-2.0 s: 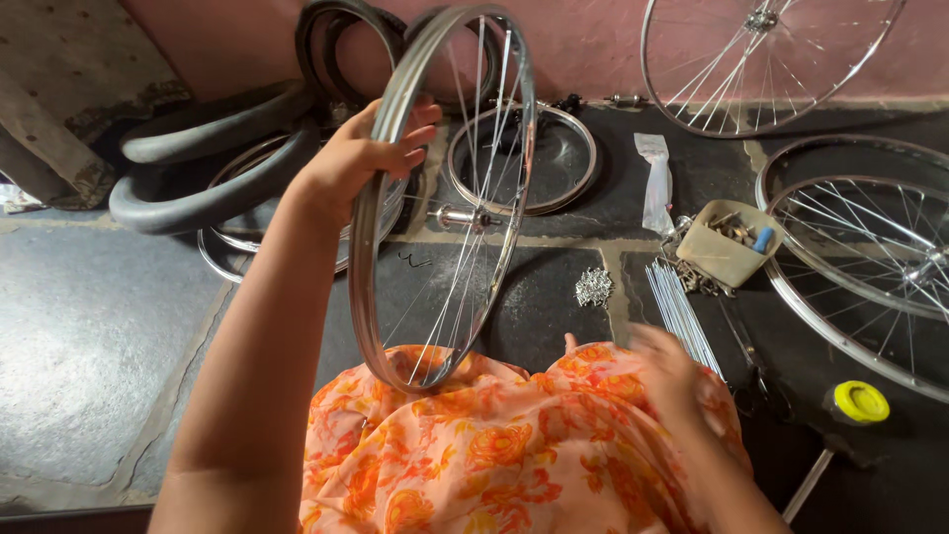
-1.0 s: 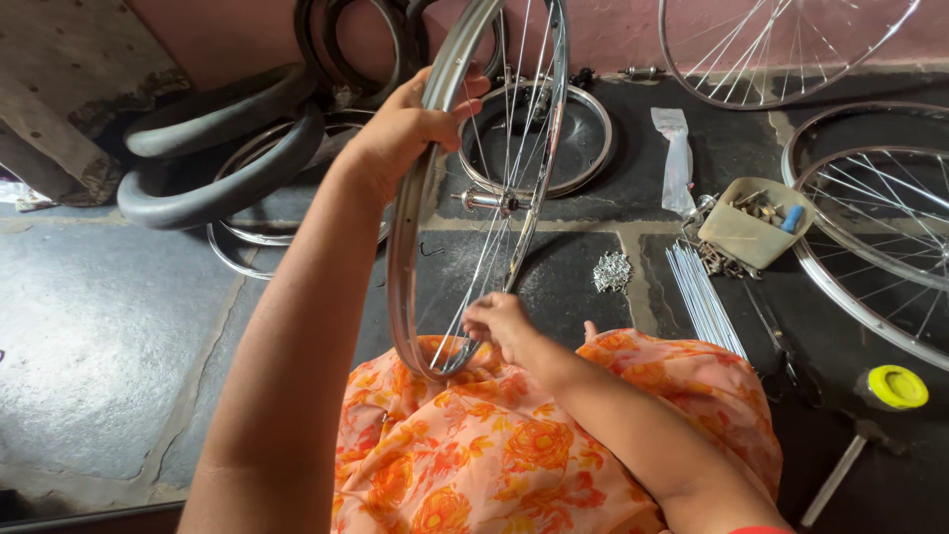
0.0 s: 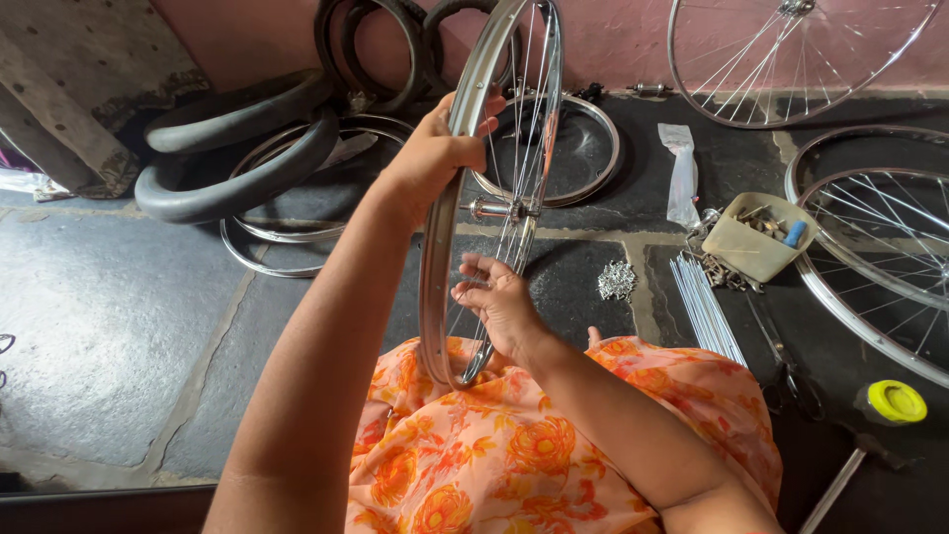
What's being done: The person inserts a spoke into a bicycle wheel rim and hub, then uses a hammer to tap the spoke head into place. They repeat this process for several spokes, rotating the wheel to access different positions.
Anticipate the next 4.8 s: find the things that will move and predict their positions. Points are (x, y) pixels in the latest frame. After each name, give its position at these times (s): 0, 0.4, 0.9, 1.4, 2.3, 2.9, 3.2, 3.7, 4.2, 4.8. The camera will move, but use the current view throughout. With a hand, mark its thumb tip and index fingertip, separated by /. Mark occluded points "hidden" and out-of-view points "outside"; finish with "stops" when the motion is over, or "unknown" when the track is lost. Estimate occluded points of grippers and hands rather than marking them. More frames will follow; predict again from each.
partly laced silver bicycle wheel: (492, 185) (496, 189) (504, 205) (501, 207) (507, 215) (519, 221) (506, 220) (514, 219) (511, 210) (524, 219)
left hand: (478, 163)/(495, 93) (499, 156)/(496, 93) (519, 321)/(488, 256) (526, 279)/(521, 228) (514, 331)/(492, 209) (553, 311)/(491, 208) (527, 298)/(495, 199) (559, 260)/(547, 234) (589, 260)/(574, 241) (561, 260)/(565, 261)
right hand: (462, 293)/(464, 258) (480, 257)/(484, 247) (496, 271)/(499, 254) (510, 250)/(505, 244) (614, 319)/(613, 304) (608, 309)/(610, 310) (625, 294)/(625, 293) (629, 353)/(623, 348) (569, 370)/(565, 361) (567, 394)/(566, 391)

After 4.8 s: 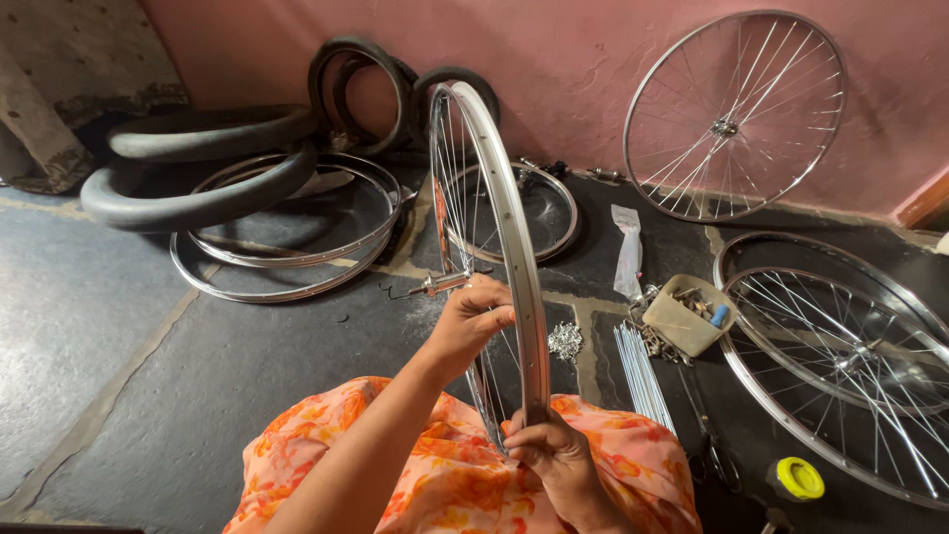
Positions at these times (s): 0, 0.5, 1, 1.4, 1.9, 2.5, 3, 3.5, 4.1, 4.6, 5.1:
small silver spoke nipple: hidden hidden (586, 338) (542, 310) (533, 312) hidden hidden hidden hidden (529, 331) (526, 329)
right hand: (512, 450)/(512, 447) (514, 455)/(513, 449) (593, 362)/(594, 343) (540, 327)/(535, 309) (533, 324)/(534, 312) (520, 334)/(521, 317) (520, 333)/(520, 313) (531, 324)/(529, 306) (542, 350)/(530, 316) (541, 368)/(577, 330) (540, 374)/(569, 336)

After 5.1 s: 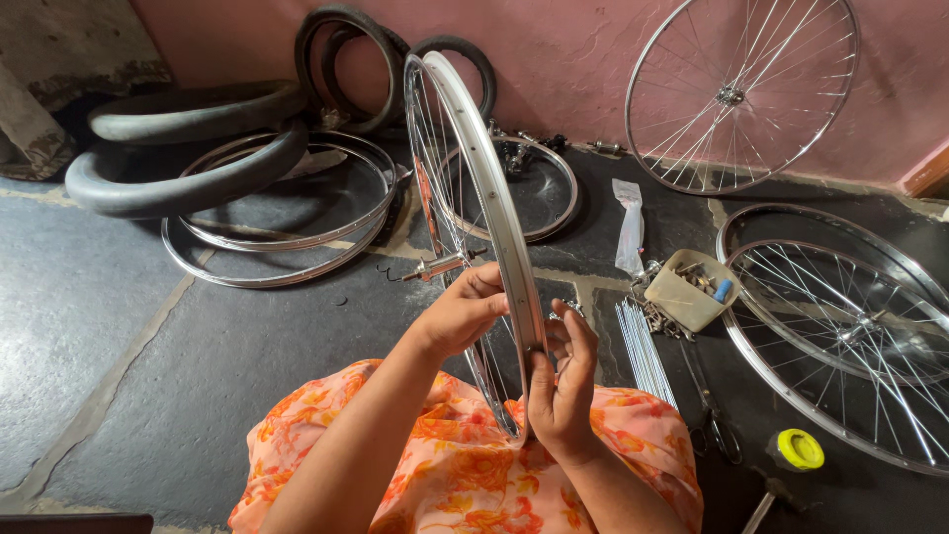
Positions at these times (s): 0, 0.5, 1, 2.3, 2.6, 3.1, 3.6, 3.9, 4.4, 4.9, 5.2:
partly laced silver bicycle wheel: (474, 252) (478, 251) (476, 251) (486, 227) (493, 225) (494, 237) (460, 231) (423, 218) (430, 216) (433, 225) (440, 228)
left hand: (511, 298)/(528, 288) (514, 299)/(530, 288) (516, 293)/(531, 281) (434, 279)/(430, 257) (455, 294)/(456, 289) (483, 272)/(479, 248) (483, 249)/(434, 159) (411, 202)/(390, 107) (425, 137)/(431, 56) (432, 152)/(437, 70) (438, 163)/(444, 77)
right hand: (541, 353)/(570, 314) (542, 351)/(571, 310) (540, 351)/(567, 312) (579, 250)/(559, 255) (582, 242)/(560, 242) (571, 281)/(550, 270) (507, 316)/(494, 299) (507, 354)/(498, 343) (450, 295)/(461, 259) (439, 270)/(423, 217) (443, 248)/(428, 223)

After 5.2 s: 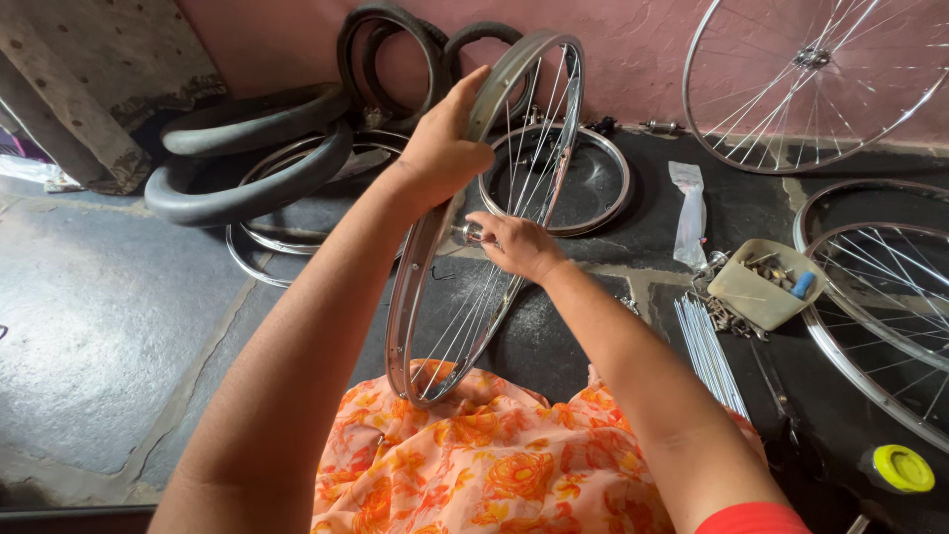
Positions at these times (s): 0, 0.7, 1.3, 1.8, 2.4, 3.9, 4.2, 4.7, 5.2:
partly laced silver bicycle wheel: (483, 223) (481, 223) (472, 226) (462, 218) (466, 220) (534, 240) (539, 242) (534, 243) (544, 241)
left hand: (479, 157)/(482, 66) (483, 146)/(454, 171) (460, 178)/(468, 170) (443, 162)/(444, 167) (448, 172)/(448, 178) (563, 291)/(567, 297) (567, 290)/(573, 290) (572, 287)/(579, 288) (587, 293)/(595, 295)
right hand: (488, 241)/(471, 217) (484, 240)/(486, 233) (573, 293)/(578, 273) (596, 361)/(612, 342) (601, 339)/(604, 335) (553, 418)/(551, 414) (576, 417)/(575, 415) (613, 313)/(611, 298) (605, 302)/(602, 286)

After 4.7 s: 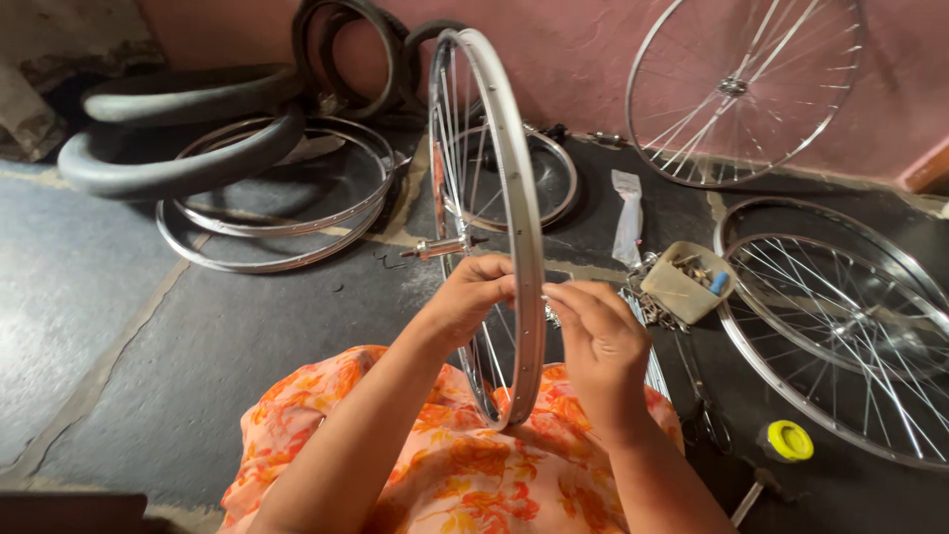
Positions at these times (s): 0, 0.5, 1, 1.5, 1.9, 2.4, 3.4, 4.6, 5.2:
left hand: (520, 281)/(527, 283) (534, 287)/(542, 290) (524, 285)/(532, 282) (516, 291)/(531, 271) stops
right hand: (557, 305)/(555, 289) (549, 294)/(547, 278) (539, 293)/(540, 281) (539, 315)/(528, 287) (541, 328)/(524, 293) (546, 338)/(582, 308) (541, 343)/(571, 316) (545, 350)/(547, 311) (543, 348)/(563, 311)

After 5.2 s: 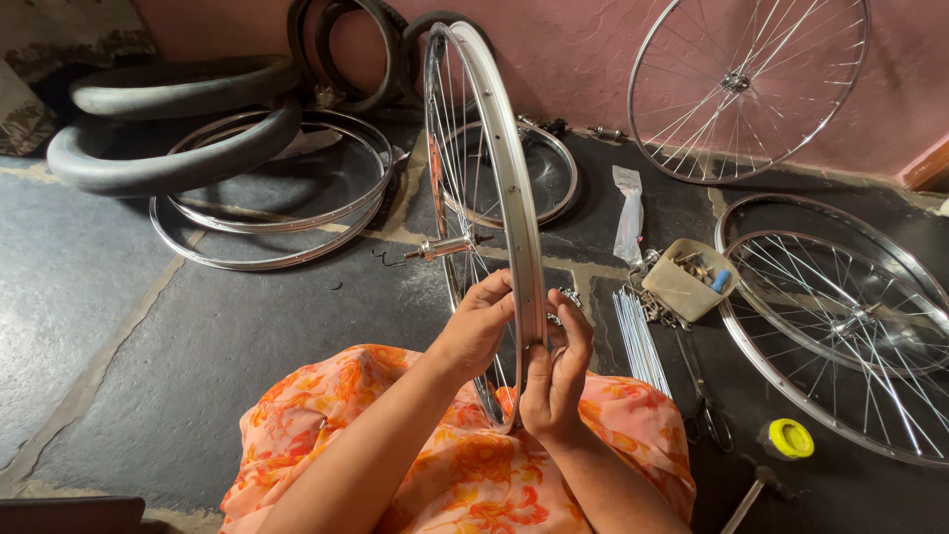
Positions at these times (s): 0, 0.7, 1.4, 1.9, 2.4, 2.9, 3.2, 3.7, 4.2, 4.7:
partly laced silver bicycle wheel: (485, 234) (490, 234) (494, 233) (496, 232) (490, 209) (447, 185) (422, 177) (400, 197) (405, 207) (444, 230)
left hand: (519, 294)/(531, 287) (522, 299)/(538, 290) (525, 307)/(538, 304) (527, 305)/(539, 302) (434, 114)/(419, 69) (422, 70)/(415, 31) (410, 41)/(401, 25) (413, 53)/(400, 38) (398, 111)/(390, 48) (455, 120)/(467, 52)
right hand: (544, 346)/(564, 309) (543, 348)/(564, 311) (543, 356)/(558, 319) (530, 360)/(554, 319) (558, 304)/(593, 258) (627, 281)/(648, 249) (635, 372)/(644, 359) (650, 414)/(663, 411) (653, 407)/(662, 407) (637, 330)/(643, 331)

